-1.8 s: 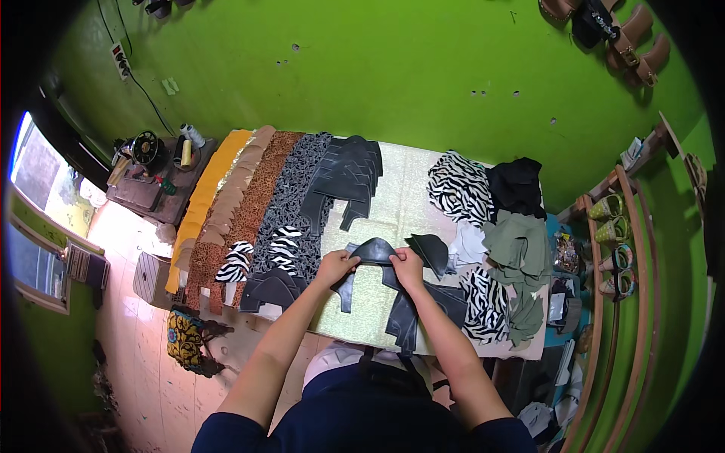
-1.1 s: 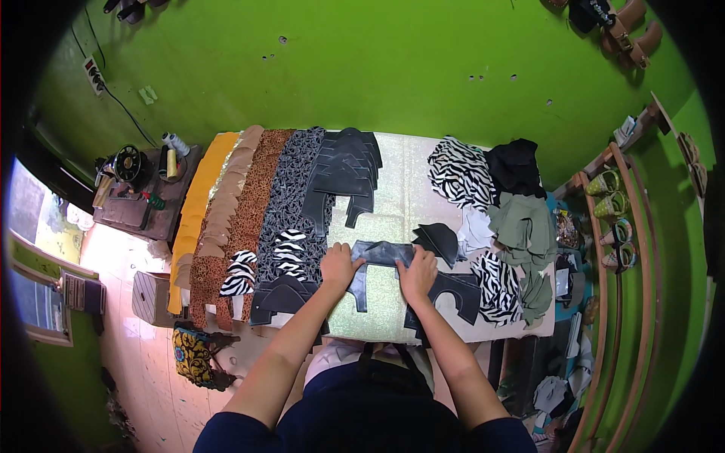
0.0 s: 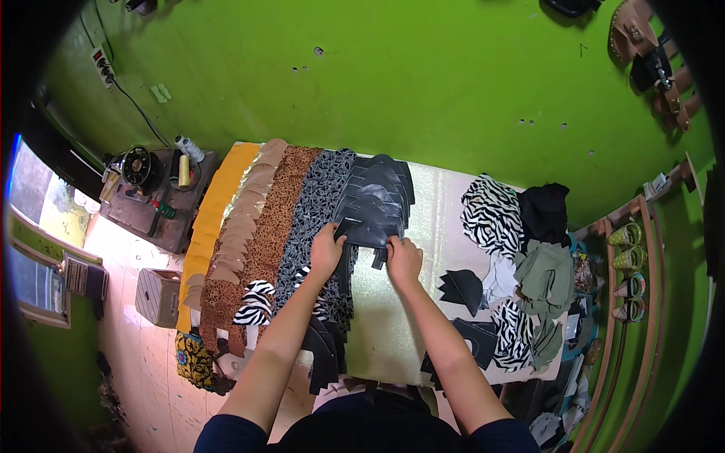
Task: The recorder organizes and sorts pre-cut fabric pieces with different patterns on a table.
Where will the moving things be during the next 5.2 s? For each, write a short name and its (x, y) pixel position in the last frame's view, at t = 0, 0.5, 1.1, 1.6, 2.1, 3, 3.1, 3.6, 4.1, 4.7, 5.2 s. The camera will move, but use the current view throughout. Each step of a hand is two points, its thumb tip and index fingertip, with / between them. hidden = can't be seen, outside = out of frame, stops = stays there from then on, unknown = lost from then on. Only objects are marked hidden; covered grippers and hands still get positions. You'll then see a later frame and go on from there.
black U-shaped leather piece: (470, 331) (470, 331) (461, 349) (466, 355) (471, 368) (392, 298) (392, 295) (396, 299) (395, 312) (395, 312) (381, 311)
black half-moon leather piece: (466, 288) (466, 288) (466, 288) (466, 288) (466, 288) (466, 288) (466, 288) (458, 281) (443, 284) (398, 283) (398, 288)
left hand: (343, 238)/(335, 226) (348, 245)/(348, 237) (437, 332)/(432, 324) (436, 352)/(430, 335) (433, 340)/(417, 323) (375, 305)/(368, 281) (381, 312)/(377, 287) (430, 316)/(429, 296) (425, 277)/(426, 283) (379, 287)/(368, 293) (376, 293)/(364, 280)
right hand: (388, 246)/(391, 241) (390, 251)/(392, 246) (460, 330)/(464, 314) (464, 335)/(476, 317) (471, 338)/(478, 321) (399, 291)/(398, 274) (400, 292)/(398, 276) (458, 295)/(462, 280) (449, 297)/(448, 282) (410, 285)/(417, 279) (410, 296)/(422, 288)

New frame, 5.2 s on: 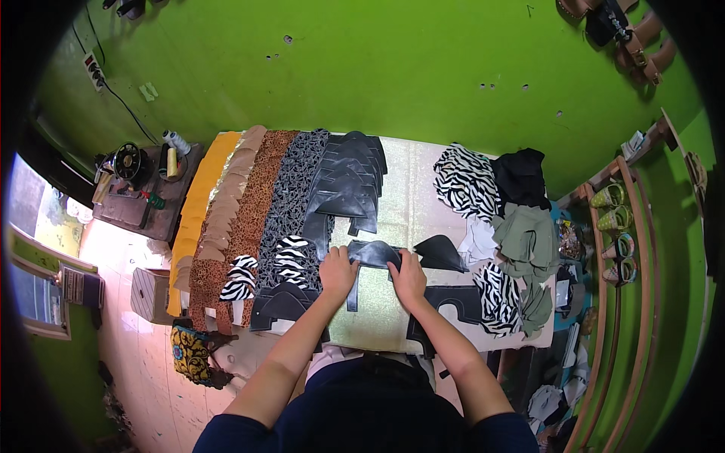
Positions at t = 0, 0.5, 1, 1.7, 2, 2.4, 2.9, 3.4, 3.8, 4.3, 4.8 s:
black U-shaped leather piece: (355, 267) (358, 265) (354, 270) (320, 227) (337, 226) (319, 237) stops
black half-moon leather piece: (376, 254) (376, 254) (375, 253) (339, 216) (348, 216) (339, 218) stops
black U-shaped leather piece: (446, 296) (446, 296) (446, 296) (446, 296) (446, 296) (437, 315) (444, 317) (447, 314) (395, 285) (369, 272) (364, 273)
left hand: (357, 263)/(345, 251) (356, 261)/(344, 245) (355, 265)/(345, 256) (320, 233)/(303, 224) (334, 238)/(331, 231) (412, 303)/(410, 292) (422, 319)/(412, 300) (425, 311)/(413, 295) (373, 282)/(370, 271) (353, 277)/(349, 266) (417, 276)/(423, 263)
right hand: (390, 264)/(402, 256) (400, 266)/(405, 262) (398, 265)/(407, 259) (365, 228)/(369, 222) (370, 236)/(368, 224) (433, 295)/(435, 277) (453, 303)/(453, 282) (457, 303)/(457, 288) (416, 281)/(417, 273) (392, 276)/(393, 267) (434, 257)/(433, 245)

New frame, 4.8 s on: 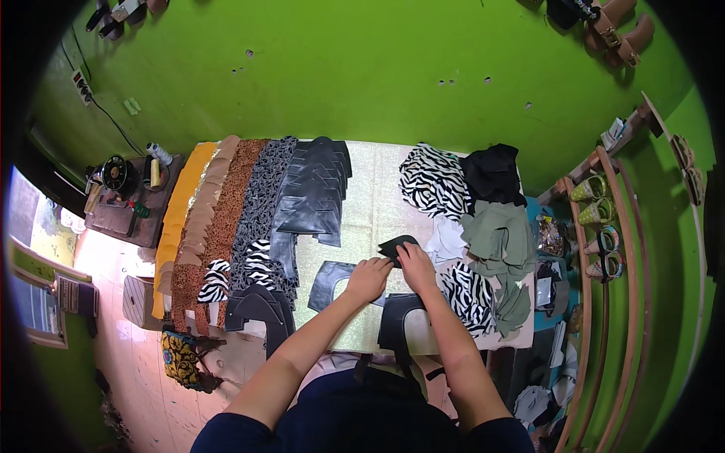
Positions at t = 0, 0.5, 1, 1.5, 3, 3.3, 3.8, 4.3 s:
black U-shaped leather piece: (332, 275) (332, 275) (332, 275) (331, 287) (294, 244) (283, 256) stops
black half-moon leather piece: (398, 246) (375, 248) (350, 269) (347, 272) (307, 233) stops
black U-shaped leather piece: (397, 310) (397, 310) (397, 310) (397, 310) (397, 310) (397, 310) (409, 317) (416, 320)
left hand: (385, 277)/(391, 264) (355, 241)/(367, 252) (331, 272)/(329, 277) (332, 281)/(321, 274) (289, 243)/(281, 234) (316, 261)/(320, 256) (398, 312)/(389, 294) (403, 309)/(389, 285)
right hand: (402, 258)/(401, 246) (386, 257)/(384, 246) (373, 265)/(377, 257) (372, 279)/(367, 270) (330, 244)/(334, 237) (356, 256)/(355, 248) (421, 311)/(423, 293) (428, 308)/(431, 291)

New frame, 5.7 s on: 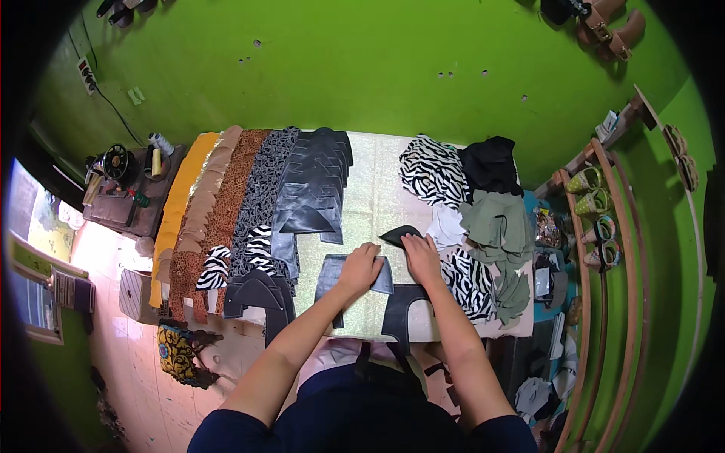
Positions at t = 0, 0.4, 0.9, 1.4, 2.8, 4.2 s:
black U-shaped leather piece: (335, 272) (333, 293) (333, 293) (337, 281) (292, 241) (285, 250)
black half-moon leather piece: (400, 236) (368, 249) (349, 264) (352, 264) (305, 229) (305, 230)
black U-shaped leather piece: (400, 302) (400, 302) (400, 302) (400, 302) (400, 302) (360, 276)
left hand: (380, 258)/(377, 247) (357, 255)/(356, 261) (339, 272)/(330, 266) (338, 276)/(326, 259) (290, 241)/(286, 233) (359, 288)/(355, 269)
right hand: (407, 252)/(402, 237) (383, 264)/(370, 250) (370, 279)/(354, 269) (371, 271)/(380, 252) (332, 237)/(330, 232) (378, 271)/(375, 262)

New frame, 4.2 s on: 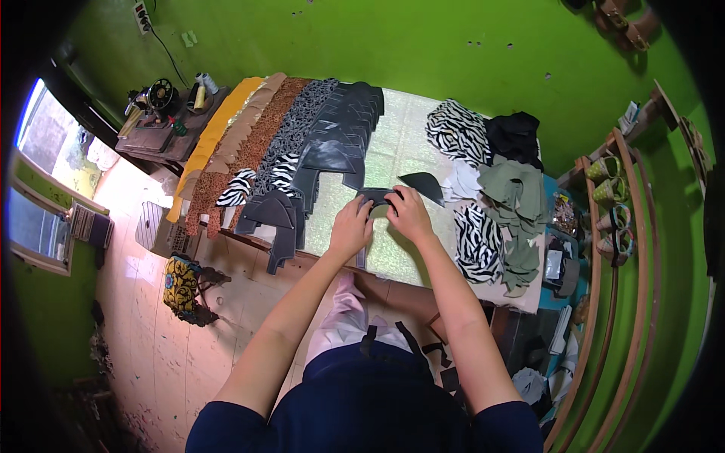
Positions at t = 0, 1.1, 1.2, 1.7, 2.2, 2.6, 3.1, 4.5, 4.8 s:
black U-shaped leather piece: (373, 200) (382, 204) (382, 204) (382, 204) (353, 211) (360, 205) (362, 205) (343, 200) (319, 179)
black half-moon leather piece: (424, 185) (406, 181) (397, 181) (375, 199) (373, 203) (378, 204) (377, 204) (371, 191) (344, 168)
left hand: (371, 221)/(370, 201) (389, 180)/(386, 192) (384, 182)/(383, 193) (360, 207)/(355, 213) (358, 212)/(356, 202) (362, 219)/(369, 209) (359, 218)/(366, 210) (347, 201)/(344, 192) (323, 180)/(318, 174)
right hand: (391, 208)/(390, 198) (405, 197)/(400, 182) (399, 200)/(392, 185) (395, 202)/(394, 192) (388, 216)/(387, 203) (381, 221)/(384, 200) (386, 225)/(388, 204) (388, 206)/(394, 191) (368, 179)/(374, 160)

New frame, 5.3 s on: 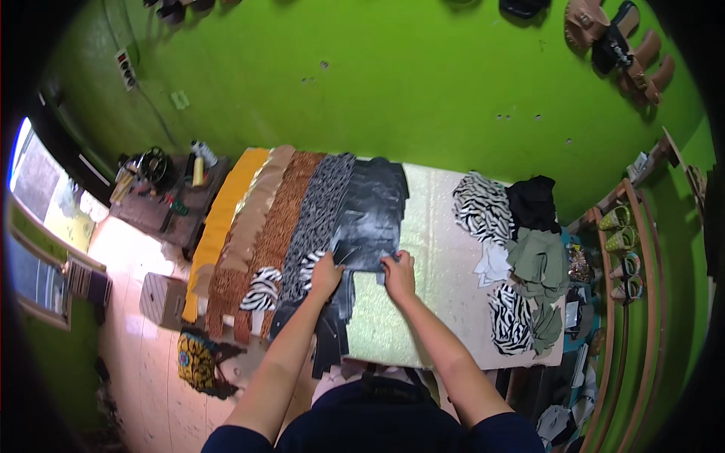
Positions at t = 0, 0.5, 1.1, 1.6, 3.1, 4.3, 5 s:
zebra-print U-shaped fabric piece: hidden hidden (478, 204) (475, 197) (455, 286) (406, 313) (411, 315)
bunch of zebra-print fabric pieces: (483, 206) (483, 206) (486, 207) (490, 200) (511, 321) stops
left hand: (342, 269)/(331, 256) (387, 260)/(390, 244) (467, 217)/(457, 198) (475, 215)/(466, 187) (460, 301)/(443, 273) (403, 321)/(386, 289) (449, 330)/(450, 310)
right hand: (384, 267)/(382, 260) (407, 269)/(405, 256) (487, 218)/(500, 199) (479, 212)/(486, 190) (466, 292)/(465, 275) (413, 318)/(421, 295) (471, 318)/(474, 300)

